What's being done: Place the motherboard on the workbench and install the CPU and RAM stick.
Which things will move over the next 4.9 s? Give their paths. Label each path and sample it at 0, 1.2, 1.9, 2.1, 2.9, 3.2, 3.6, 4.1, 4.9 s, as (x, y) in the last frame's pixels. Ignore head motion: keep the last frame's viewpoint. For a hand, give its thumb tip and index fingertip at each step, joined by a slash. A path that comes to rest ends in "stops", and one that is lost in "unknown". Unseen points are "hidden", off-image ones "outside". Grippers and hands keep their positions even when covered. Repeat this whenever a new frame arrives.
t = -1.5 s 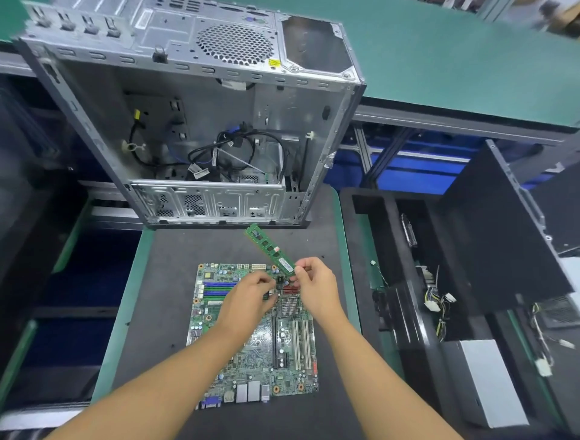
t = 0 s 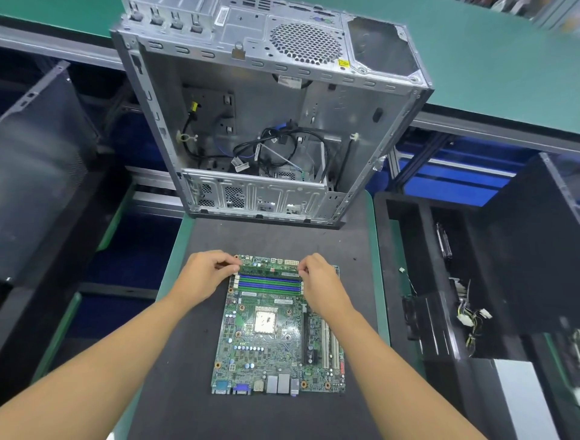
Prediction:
left hand: (237, 268)/(242, 266) (236, 269)/(238, 272) (237, 271)/(239, 273) (242, 267)/(239, 275) (248, 269)/(237, 273) (248, 269)/(236, 271) (248, 267)/(234, 274) (252, 268)/(233, 275) (251, 267)/(229, 276)
right hand: (309, 271)/(302, 275) (306, 268)/(301, 272) (305, 274)/(300, 276) (301, 272)/(299, 277) (295, 272)/(308, 282) (293, 274)/(309, 284) stops

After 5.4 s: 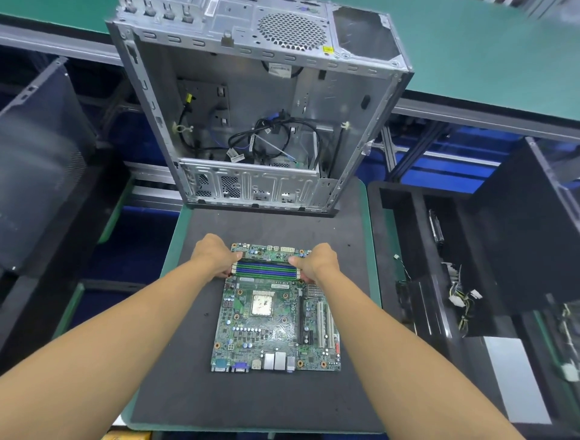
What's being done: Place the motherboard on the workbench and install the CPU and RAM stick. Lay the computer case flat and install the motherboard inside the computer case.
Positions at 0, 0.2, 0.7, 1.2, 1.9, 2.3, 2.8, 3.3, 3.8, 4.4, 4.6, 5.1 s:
green RAM stick: (266, 262) (266, 261) (267, 262) (267, 262) (293, 258) (340, 269) (344, 276) stops
green motherboard: (276, 308) (276, 308) (276, 308) (279, 309) (303, 308) (350, 322) (356, 325) stops
left hand: (241, 253)/(229, 264) (237, 253)/(231, 265) (230, 262)/(231, 267) (223, 282)/(224, 284) (251, 278)/(251, 278) (296, 288)/(298, 289) (300, 293)/(304, 294) (262, 274)/(266, 279) (192, 253)/(203, 251) (182, 175)/(165, 172) (188, 176)/(163, 174) (202, 269)/(198, 270)
right hand: (288, 257)/(304, 268) (292, 258)/(304, 268) (308, 270)/(304, 275) (340, 293)/(340, 294) (364, 302)/(363, 303) (408, 317)/(411, 319) (416, 322)/(416, 324) (409, 317)/(407, 322) (383, 280)/(377, 273) (332, 184)/(351, 177) (334, 189)/(343, 187) (229, 320)/(214, 306)

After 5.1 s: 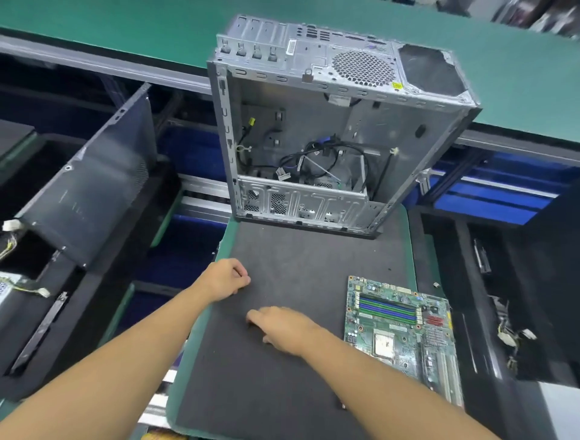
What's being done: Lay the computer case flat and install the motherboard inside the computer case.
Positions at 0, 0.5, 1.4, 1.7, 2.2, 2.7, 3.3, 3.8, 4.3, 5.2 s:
open metal computer case: (326, 136) (326, 136) (326, 136) (326, 136) (326, 136) (326, 134) (313, 183) (277, 211) (255, 262) (248, 261)
left hand: (247, 281)/(244, 281) (243, 288)/(242, 287) (396, 275)/(403, 280) (391, 278)/(398, 283) (295, 229)/(293, 225) (242, 140)/(239, 148) (219, 162)/(212, 169) (162, 169)/(154, 173) (159, 187)/(154, 185) (148, 270)/(146, 271)
right hand: (270, 334)/(256, 318) (264, 322)/(259, 318) (494, 370)/(483, 365) (489, 392)/(474, 385) (425, 272)/(412, 264) (394, 178)/(403, 175) (410, 168)/(415, 151) (392, 174)/(393, 168) (374, 232)/(373, 226) (351, 145)/(346, 140)

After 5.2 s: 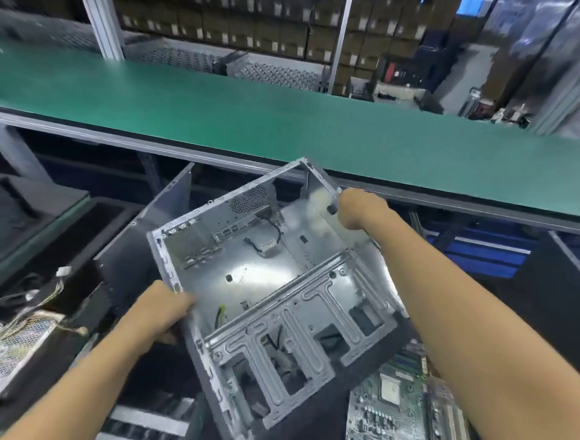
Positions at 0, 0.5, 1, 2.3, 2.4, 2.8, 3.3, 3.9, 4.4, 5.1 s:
open metal computer case: (272, 295) (297, 296) (283, 292) (268, 294) (268, 284) (291, 266) (280, 285) (272, 312) (274, 319) (271, 307)
left hand: (189, 304)/(186, 306) (240, 335)/(239, 338) (219, 258)/(200, 243) (181, 263)/(187, 264) (180, 259)/(187, 261) (203, 268)/(207, 268) (213, 303)/(212, 299) (229, 350)/(224, 347) (251, 357)/(235, 368) (213, 271)/(201, 263)
right hand: (348, 209)/(344, 205) (331, 201)/(320, 192) (306, 200)/(291, 192) (346, 266)/(358, 241) (347, 257)/(355, 233) (353, 213)/(357, 195) (328, 212)/(321, 194) (294, 220)/(285, 199) (277, 228)/(280, 204) (342, 277)/(380, 270)

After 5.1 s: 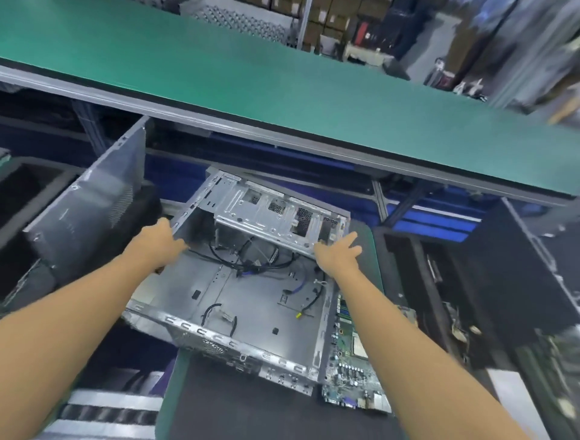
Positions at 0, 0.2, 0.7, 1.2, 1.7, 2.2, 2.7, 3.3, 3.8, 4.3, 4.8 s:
green RAM stick: (363, 308) (363, 308) (363, 308) (363, 308) (363, 308) (363, 308) (371, 305) (405, 277) (385, 231) (382, 235) (391, 237)
green motherboard: (362, 354) (362, 354) (388, 359) (393, 357) (400, 356) (395, 356) (400, 354) (429, 321) (402, 262) (395, 264) (407, 265)
open metal computer case: (245, 277) (244, 277) (229, 278) (252, 288) (251, 281) (251, 281) (251, 281) (251, 281) (251, 281) (251, 281) (246, 291)
left hand: (180, 242)/(165, 233) (165, 246)/(163, 244) (179, 259)/(157, 265) (193, 266)/(173, 273) (231, 244)/(203, 226) (353, 275)/(361, 278) (370, 268)/(379, 272) (361, 266)/(367, 265) (362, 269)/(359, 264) (337, 255)/(337, 248) (191, 237)/(163, 244)
right hand: (319, 244)/(355, 236) (326, 251)/(349, 249) (400, 308)/(399, 310) (367, 295)/(362, 308) (403, 358)/(414, 359) (416, 408)/(403, 386) (421, 399)/(413, 381) (438, 368)/(430, 353) (411, 290)/(409, 284) (405, 296)/(402, 288) (372, 248)/(369, 254)

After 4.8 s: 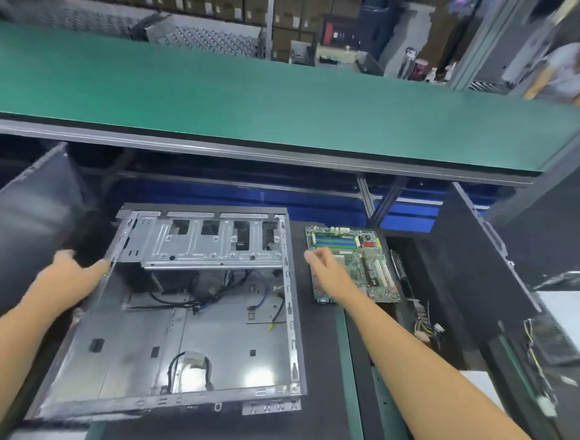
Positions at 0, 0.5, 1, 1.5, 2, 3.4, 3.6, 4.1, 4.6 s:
open metal computer case: (186, 310) (217, 306) (235, 313) (226, 311) stops
left hand: (105, 261)/(80, 272) (125, 277)/(121, 278) (153, 280)/(152, 278) (189, 278)/(200, 274) (225, 387)/(230, 404) (220, 289)/(216, 288) (221, 289)/(223, 287) (285, 273)/(287, 276) (351, 250)/(359, 248)
right hand: (306, 252)/(309, 258) (290, 289)/(295, 259) (316, 300)/(318, 269) (311, 293)/(326, 263) (247, 322)/(262, 310) (267, 305)/(272, 289) (266, 310)/(267, 288) (299, 275)/(290, 277) (372, 302)/(371, 278)

